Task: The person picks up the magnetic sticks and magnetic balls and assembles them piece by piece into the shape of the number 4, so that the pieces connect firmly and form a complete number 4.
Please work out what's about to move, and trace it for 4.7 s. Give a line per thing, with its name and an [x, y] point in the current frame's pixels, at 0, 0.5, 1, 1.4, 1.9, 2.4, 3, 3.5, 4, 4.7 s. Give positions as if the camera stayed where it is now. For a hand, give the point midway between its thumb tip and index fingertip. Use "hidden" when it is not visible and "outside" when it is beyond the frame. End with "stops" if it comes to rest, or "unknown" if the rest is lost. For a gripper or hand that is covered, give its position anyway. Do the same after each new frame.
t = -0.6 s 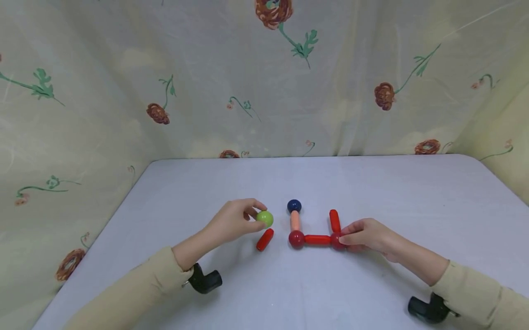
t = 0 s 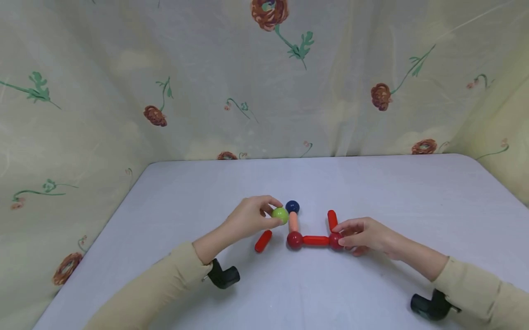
green magnetic ball: [280, 216] [309, 201] [324, 197] [325, 200] [327, 203] [328, 206] stops
left hand: [287, 211] [314, 197] [327, 193] [329, 196] [329, 200] [330, 202] [330, 203] [330, 203] [321, 195] [276, 206]

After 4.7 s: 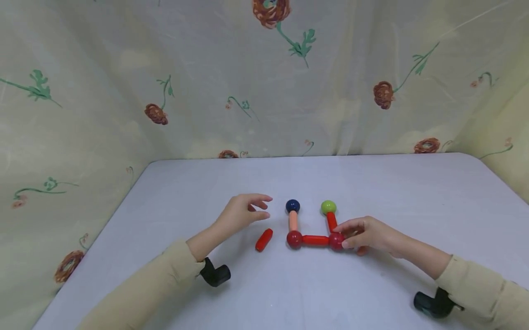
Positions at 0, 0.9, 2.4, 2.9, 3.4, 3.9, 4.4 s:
red magnetic stick: [264, 240] [266, 241] [298, 255] [321, 263] [333, 266] [335, 264] [337, 262]
left hand: [277, 205] [276, 233] [305, 245] [326, 251] [338, 256] stops

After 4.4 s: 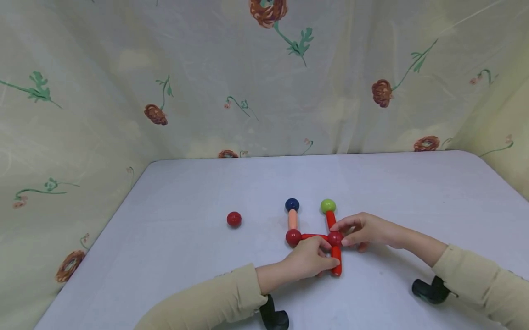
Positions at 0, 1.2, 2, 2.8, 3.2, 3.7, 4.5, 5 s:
red magnetic ball: [234, 219] [234, 219] [234, 219] [234, 219] [234, 219] [232, 219] [257, 233] [299, 260]
left hand: [336, 252] [338, 256] [312, 223] [250, 208] [247, 212] [245, 215] [269, 228] [309, 255]

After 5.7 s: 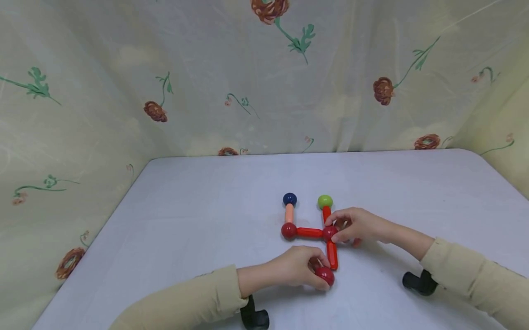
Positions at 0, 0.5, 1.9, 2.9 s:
left hand: [330, 272] [333, 272] [336, 272] [321, 252]

